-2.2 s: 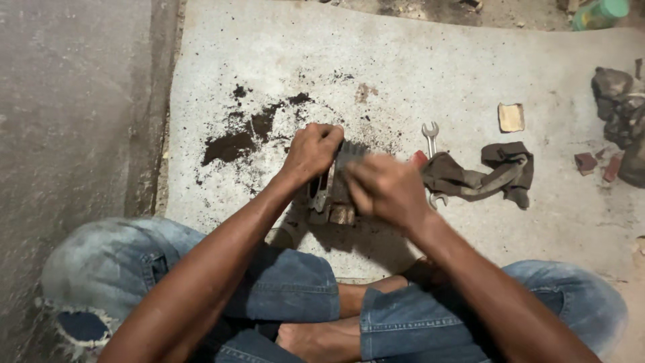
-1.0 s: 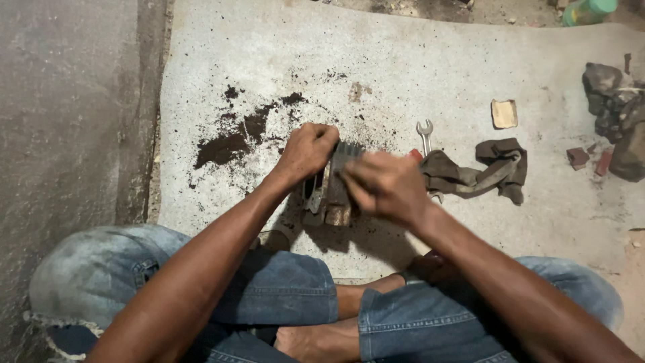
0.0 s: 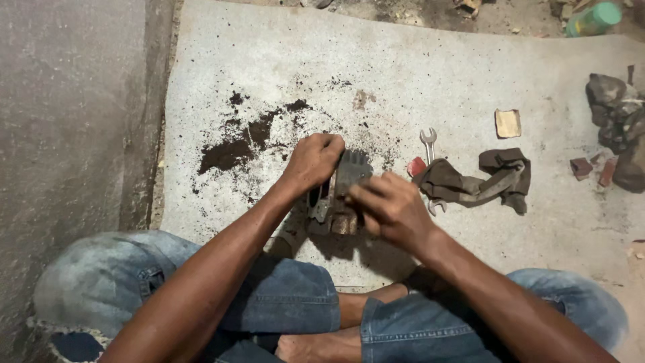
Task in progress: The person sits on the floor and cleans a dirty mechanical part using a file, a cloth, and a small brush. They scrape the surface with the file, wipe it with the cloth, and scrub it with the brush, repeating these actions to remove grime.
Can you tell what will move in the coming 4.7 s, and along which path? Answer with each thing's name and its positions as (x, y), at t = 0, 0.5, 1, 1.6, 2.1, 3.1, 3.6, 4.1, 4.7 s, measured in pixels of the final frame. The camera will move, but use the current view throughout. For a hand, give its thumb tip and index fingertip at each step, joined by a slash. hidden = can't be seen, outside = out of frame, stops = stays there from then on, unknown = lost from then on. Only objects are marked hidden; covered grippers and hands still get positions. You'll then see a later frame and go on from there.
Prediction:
finned metal engine cylinder: (339, 194) (337, 191) (344, 187) (342, 187) (339, 190) (349, 186) (350, 190) (348, 191) (347, 194)
flat steel file: (361, 207) (357, 200) hidden hidden hidden (374, 153) (368, 175) (373, 176) (378, 188)
left hand: (339, 136)/(334, 162) (335, 137)/(336, 156) (321, 142)/(323, 161) (316, 151)/(320, 166) (315, 151)/(319, 164) (333, 136)/(332, 136) (334, 162)/(345, 158) (346, 162)/(349, 164) (360, 172)/(353, 161)
right hand: (362, 196)/(353, 185) (352, 186)/(350, 180) (356, 168)/(352, 159) (353, 170)/(348, 162) (342, 168)/(339, 159) (370, 159)/(370, 147) (375, 185)/(374, 177) (374, 181)/(375, 172) (374, 190)/(371, 181)

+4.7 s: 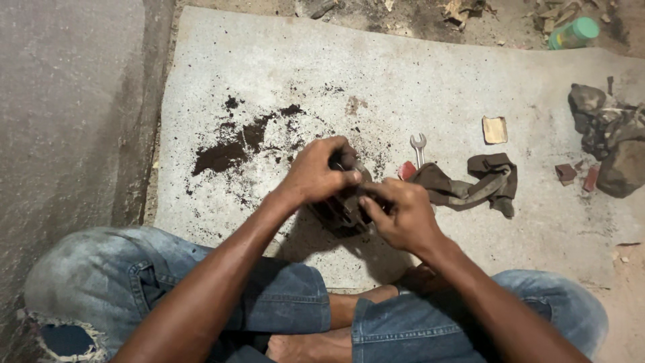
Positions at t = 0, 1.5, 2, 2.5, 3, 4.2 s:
flat steel file: (371, 194) (407, 189) (420, 173) (409, 175) (390, 189) (418, 176)
left hand: (354, 178)/(347, 167) (350, 144)/(337, 149) (348, 143)/(337, 146) (349, 144)/(337, 150) stops
right hand: (368, 196)/(364, 187) (403, 194)/(404, 180) (412, 177)/(418, 171) (411, 176)/(414, 172) (392, 193)/(399, 184) (419, 176)/(426, 169)

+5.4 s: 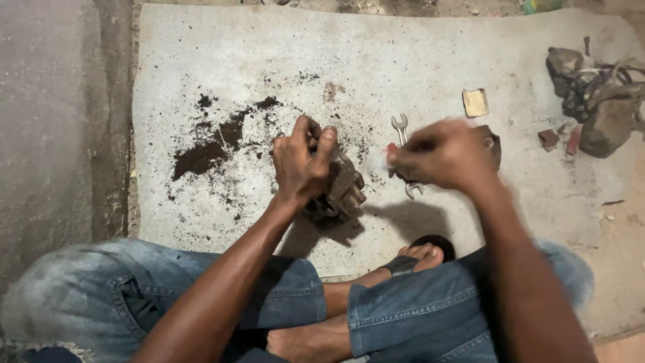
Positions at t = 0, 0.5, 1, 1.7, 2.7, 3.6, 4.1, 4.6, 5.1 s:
flat steel file: (393, 158) (386, 177) (384, 187) (399, 172) (384, 170) (396, 166) (391, 168) (395, 161) (383, 157)
left hand: (326, 132)/(319, 141) (310, 117)/(319, 134) (324, 143)/(322, 144) (317, 130)/(317, 150) (318, 124)/(316, 153) (315, 124)/(313, 152) (315, 123)/(310, 154) (313, 122)/(310, 156) (310, 120)/(308, 151)
right hand: (395, 157)/(405, 150) (386, 194)/(376, 173) (380, 195)/(364, 182) (393, 185)/(381, 174) (383, 172)/(371, 165) (386, 173)/(377, 166) (389, 170)/(377, 163) (379, 169)/(370, 161) (371, 167)/(362, 164)

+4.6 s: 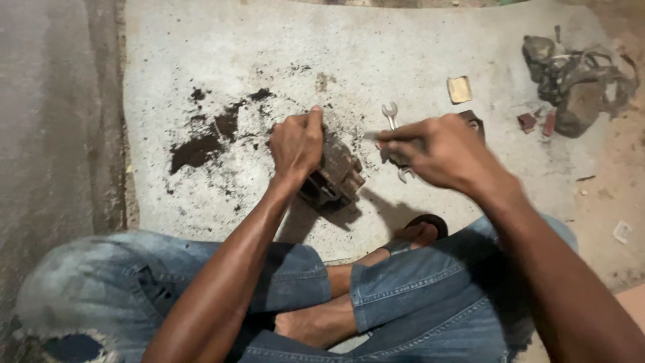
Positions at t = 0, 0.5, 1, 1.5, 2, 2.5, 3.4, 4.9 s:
flat steel file: (397, 139) (387, 136) (379, 141) (371, 148) (371, 151) (373, 157) (368, 158) (350, 163)
left hand: (315, 108)/(313, 141) (311, 107)/(311, 137) (313, 106)/(312, 138) (312, 107)/(315, 137) (311, 106)/(311, 138) (312, 105)/(314, 135) (312, 106)/(314, 137) (283, 101)/(306, 107)
right hand: (384, 147)/(373, 141) (376, 146)/(366, 144) (374, 150)/(367, 145) (369, 153)/(355, 146) (377, 159)/(358, 147) (363, 161)/(356, 156) (372, 160)/(358, 156) (350, 170)/(334, 159)

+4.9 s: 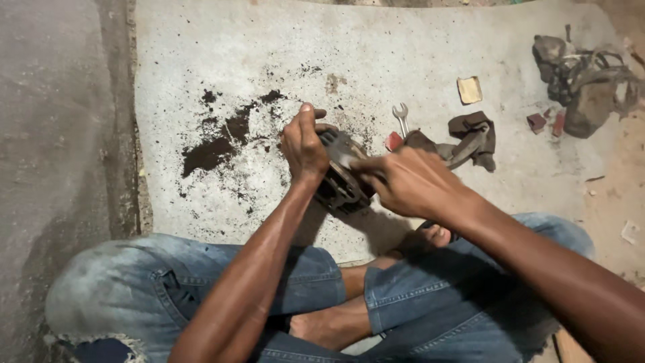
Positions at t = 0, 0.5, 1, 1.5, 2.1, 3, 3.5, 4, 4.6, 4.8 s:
finned metal engine cylinder: (339, 171) (338, 174) (340, 174) (338, 174) (343, 172) (339, 195) (347, 203) (351, 153) (349, 156) (357, 155)
flat steel file: (368, 170) (356, 165) (361, 171) (362, 175) (394, 163) (418, 118) (418, 131) (420, 122) (398, 104) (380, 115)
left hand: (300, 107)/(321, 113) (305, 108)/(322, 120) (308, 111)/(322, 126) (304, 110)/(322, 125) (289, 120)/(299, 124) (360, 197)/(335, 156) (360, 157)/(334, 159) (342, 120)/(326, 122) (337, 124)/(335, 133) (347, 121)/(343, 128)
right hand: (369, 177)/(352, 165) (366, 177)/(349, 169) (368, 177)/(350, 169) (372, 178)/(353, 171) (383, 178)/(374, 162) (428, 92)/(416, 101) (458, 78)/(423, 107) (477, 62)/(438, 95) (434, 43)/(408, 85) (419, 54)/(393, 92)

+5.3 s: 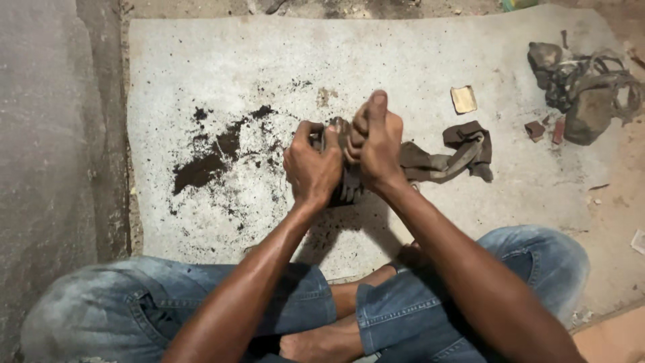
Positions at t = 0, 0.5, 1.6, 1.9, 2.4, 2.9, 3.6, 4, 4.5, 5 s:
finned metal engine cylinder: (341, 164) (335, 168) (343, 179) (342, 177) (341, 180) stops
flat steel file: (379, 131) (390, 138) (396, 119) (378, 136) (395, 120) (374, 135) (391, 123) (392, 125) (377, 133) (380, 130)
left hand: (329, 127)/(323, 127) (329, 158)/(276, 154) (354, 210)/(348, 141) (354, 208)/(346, 136) (354, 207)/(343, 146) (355, 205)/(344, 140) (356, 205)/(344, 145) (354, 206)/(345, 142) stops
right hand: (399, 84)/(377, 123) (445, 95)/(407, 111) (435, 62)/(410, 88) (423, 68)/(399, 95) (447, 68)/(419, 96) (421, 70)/(399, 99) (434, 70)/(411, 95) (444, 71)/(417, 96) (424, 69)/(401, 97) (430, 71)/(405, 98)

